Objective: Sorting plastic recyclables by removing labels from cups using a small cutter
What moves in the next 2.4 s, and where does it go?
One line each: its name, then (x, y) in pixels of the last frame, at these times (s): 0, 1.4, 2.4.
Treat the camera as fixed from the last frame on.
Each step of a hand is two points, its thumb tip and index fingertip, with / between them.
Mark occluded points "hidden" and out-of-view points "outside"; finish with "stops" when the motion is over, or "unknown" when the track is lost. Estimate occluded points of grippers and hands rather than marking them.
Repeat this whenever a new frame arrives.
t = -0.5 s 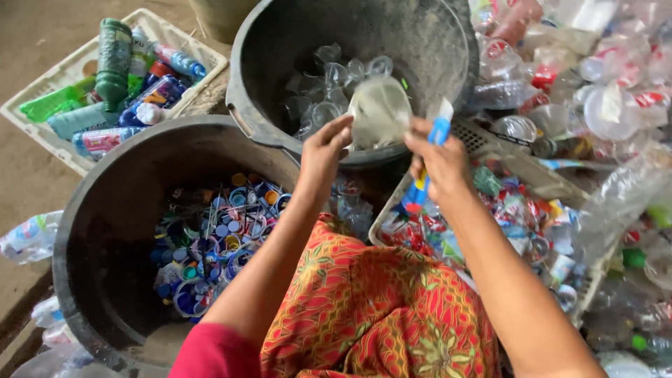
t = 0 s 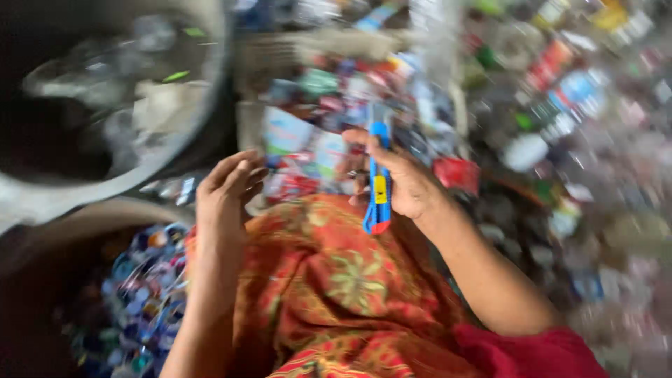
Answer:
blue utility cutter: (379, 173) (513, 200) (392, 155)
left hand: (247, 165)/(250, 154) (426, 225)/(429, 222) (416, 224)/(419, 221)
right hand: (369, 143)/(349, 137) (506, 209)/(519, 198) (402, 168)/(406, 148)

